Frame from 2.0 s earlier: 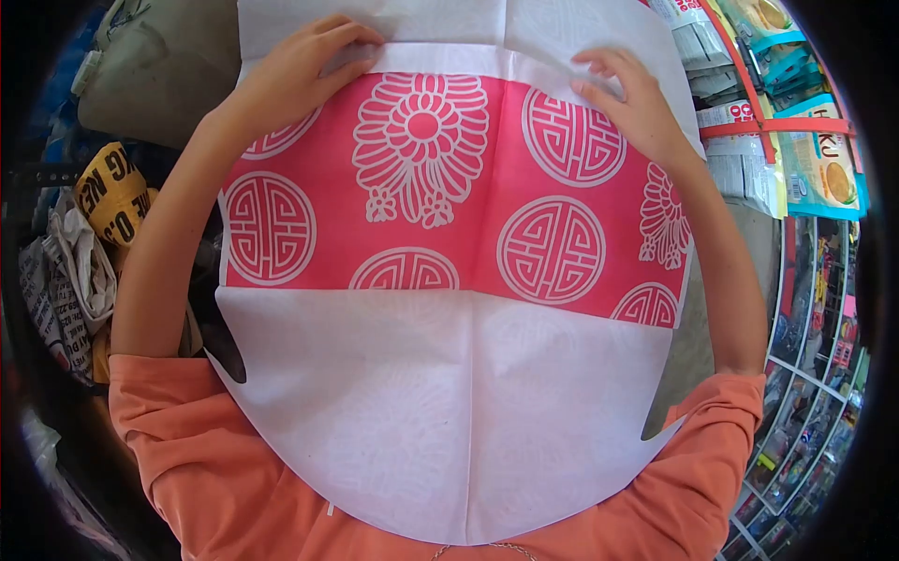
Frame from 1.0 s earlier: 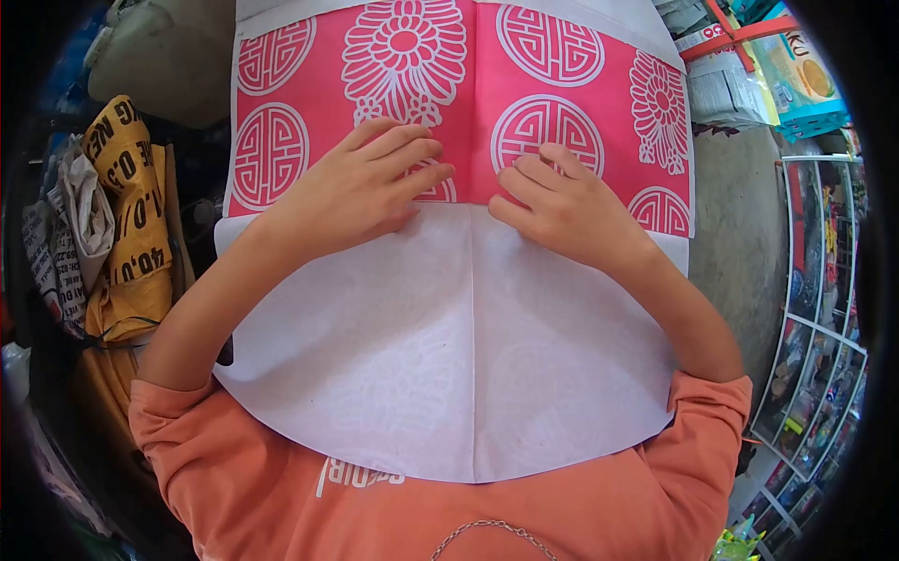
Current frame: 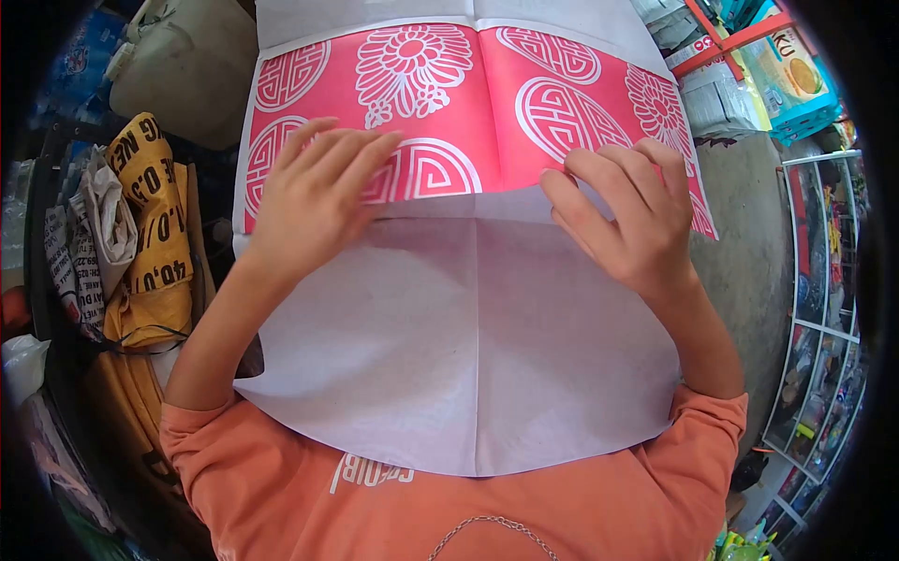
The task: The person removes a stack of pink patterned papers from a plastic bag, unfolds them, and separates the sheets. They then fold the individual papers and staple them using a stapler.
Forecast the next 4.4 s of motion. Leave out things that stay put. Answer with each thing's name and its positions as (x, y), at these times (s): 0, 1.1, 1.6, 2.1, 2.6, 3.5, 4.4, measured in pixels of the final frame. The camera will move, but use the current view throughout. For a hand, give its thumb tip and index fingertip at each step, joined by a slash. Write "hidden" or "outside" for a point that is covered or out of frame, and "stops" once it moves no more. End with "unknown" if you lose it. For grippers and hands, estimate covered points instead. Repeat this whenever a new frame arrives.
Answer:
pink patterned paper sheet: (478, 98) (477, 49) outside outside outside outside outside
left hand: (364, 192)/(398, 136) (120, 156)/(127, 129) (110, 35)/(117, 17) unknown
right hand: (578, 184)/(563, 185) (787, 180)/(785, 160) unknown

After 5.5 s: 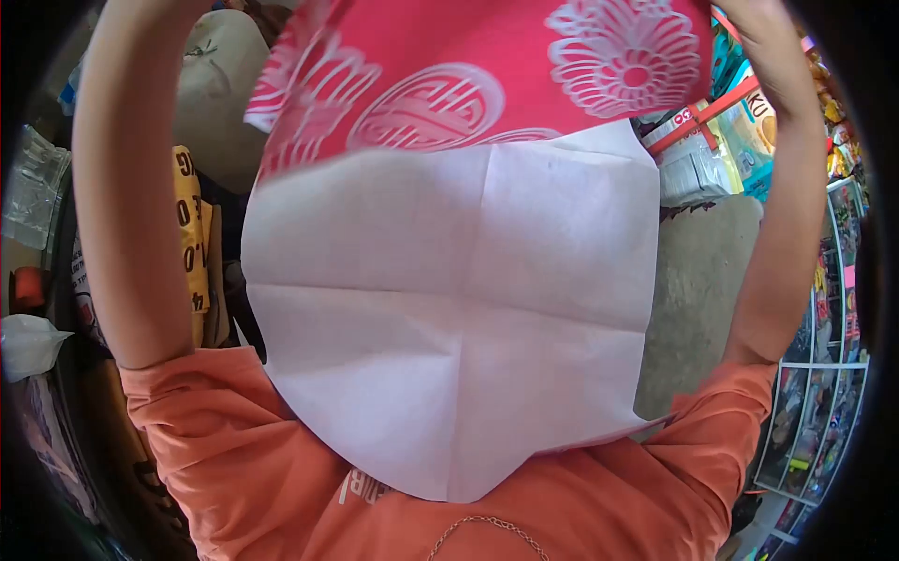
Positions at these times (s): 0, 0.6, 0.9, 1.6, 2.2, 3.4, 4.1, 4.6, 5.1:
pink patterned paper sheet: (485, 70) (755, 145) (756, 155) (612, 25) (490, 89) stops
pink patterned paper sheet: (457, 302) (473, 274) (479, 276) (464, 249) (453, 264) (469, 323) (488, 292) (463, 252) (479, 228)

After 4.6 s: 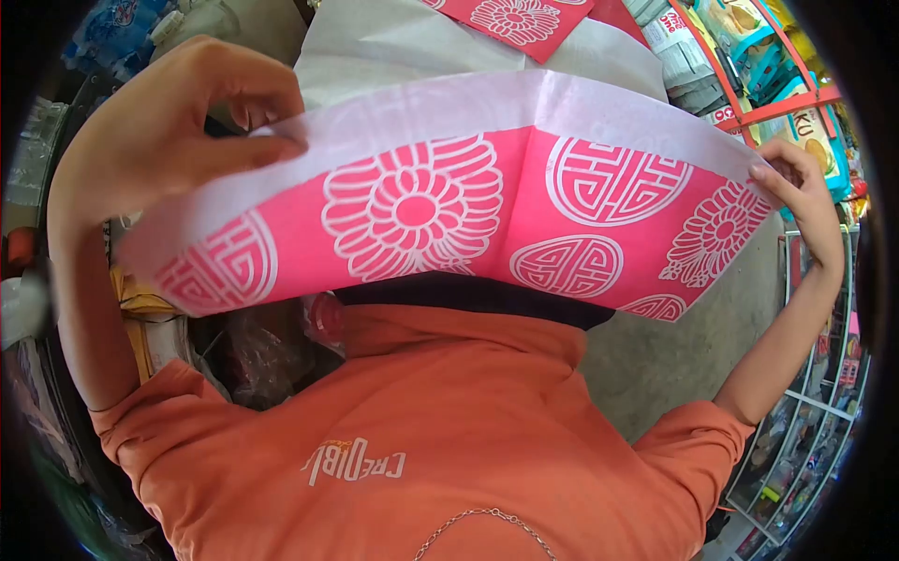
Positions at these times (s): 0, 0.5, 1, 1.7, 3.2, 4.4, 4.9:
pink patterned paper sheet: (478, 196) (496, 183) (497, 172) (507, 183) (562, 224) (555, 208) (593, 168)
left hand: (275, 162)/(271, 138) (374, 38)/(388, 8) (255, 188)/(250, 170) (157, 299)/(167, 284) (112, 177)/(135, 166) (676, 81)/(666, 36) unknown
right hand: (756, 170)/(759, 172) (722, 160)/(723, 162) (711, 302)/(699, 285) (751, 387)/(752, 368) (845, 227)/(843, 189) (801, 170)/(782, 104) unknown

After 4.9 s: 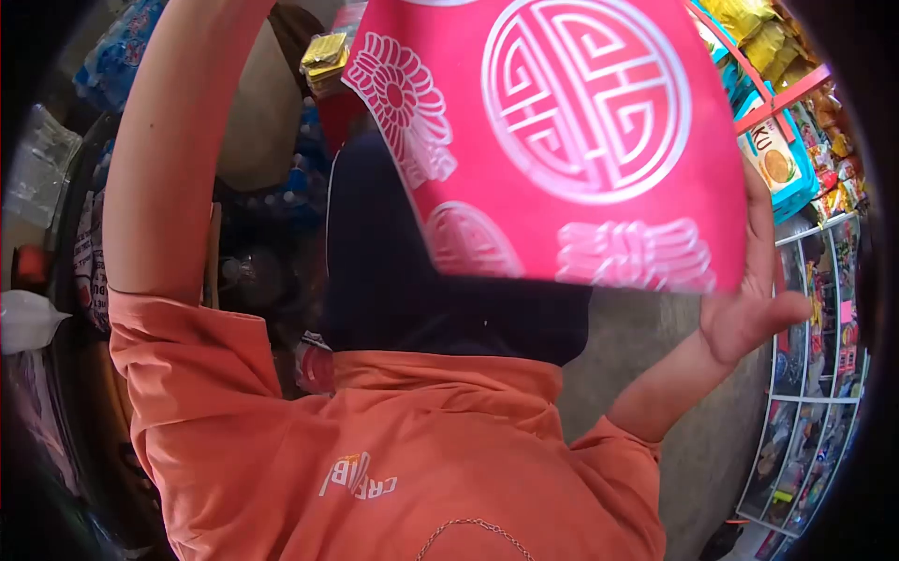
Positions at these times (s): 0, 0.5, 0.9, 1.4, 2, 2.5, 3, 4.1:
pink patterned paper sheet: (411, 57) (411, 57) (411, 57) (411, 57) (472, 63) (472, 61) (478, 58) (490, 39)
pink patterned paper sheet: (481, 262) (505, 231) (525, 205) (475, 231) stops

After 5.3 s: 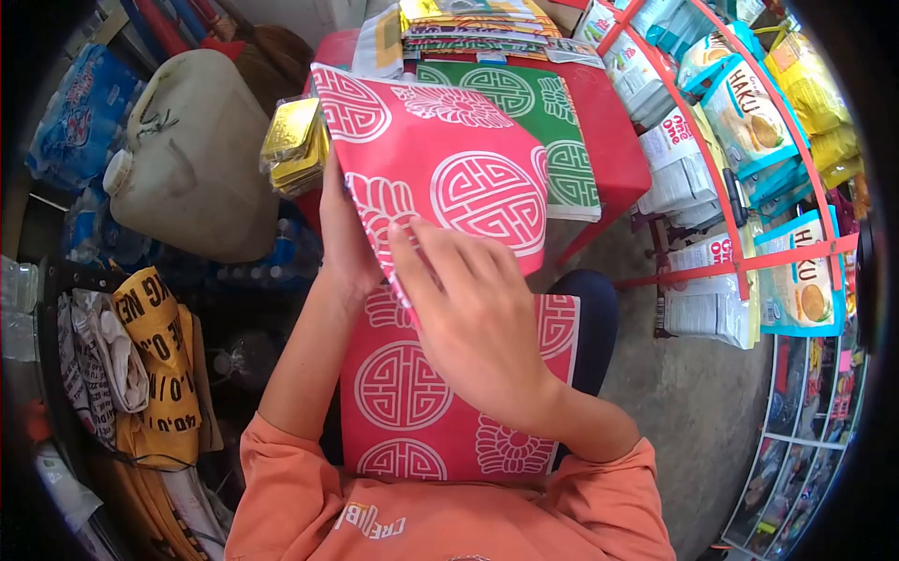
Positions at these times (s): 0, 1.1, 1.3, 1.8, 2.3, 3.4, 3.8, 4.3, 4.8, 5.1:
pink patterned paper sheet: (442, 175) (459, 238) (468, 268) (457, 285) (463, 288) (458, 309) (454, 311) (449, 311) (449, 319) (447, 325)
left hand: (336, 142)/(405, 130) (307, 180)/(344, 162) (355, 235)/(371, 220) (350, 258)/(367, 240) (356, 249)/(369, 231) (362, 259)/(341, 256) (367, 266)/(359, 233) (371, 269)/(374, 226) (374, 274)/(381, 255) (362, 279)/(374, 260)
right hand: (425, 291)/(409, 232) (617, 209)/(593, 194) (579, 240)/(567, 224) (577, 263)/(566, 246) (582, 272)/(570, 254) (606, 289)/(581, 287) (589, 292)/(580, 286) (573, 295)/(569, 241) (571, 301)/(564, 268) (575, 309)/(568, 277)

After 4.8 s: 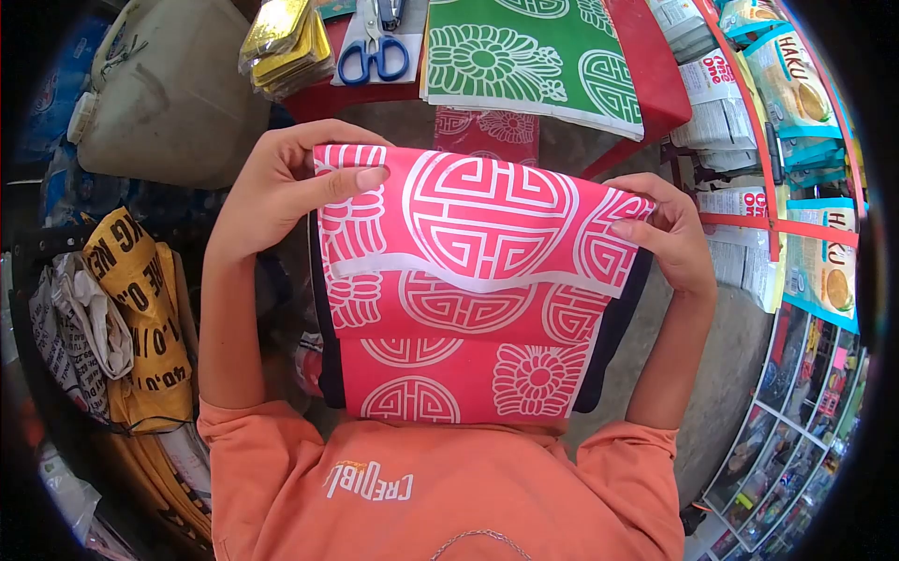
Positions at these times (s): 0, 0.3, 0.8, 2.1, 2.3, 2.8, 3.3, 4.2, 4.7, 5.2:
pink patterned paper sheet: (480, 238) (477, 247) (481, 240) (482, 251) (483, 250) (483, 260) (495, 267) (490, 282) (508, 282) (526, 285)
left hand: (375, 177)/(384, 153) (358, 183)/(374, 160) (363, 201)/(377, 132) (355, 182)/(367, 168) (366, 181)/(376, 170) (355, 183)/(367, 180) (391, 194)/(399, 186) (484, 214)/(493, 191) (446, 220)/(440, 212) (386, 203)/(396, 159)
right hand: (618, 226)/(610, 186) (622, 237)/(614, 197) (625, 213)/(606, 179) (633, 228)/(625, 224) (631, 223)/(622, 221) (640, 234)/(632, 234) (589, 252)/(590, 227) (538, 228)/(530, 223) (558, 235)/(558, 228) (590, 236)/(589, 228)

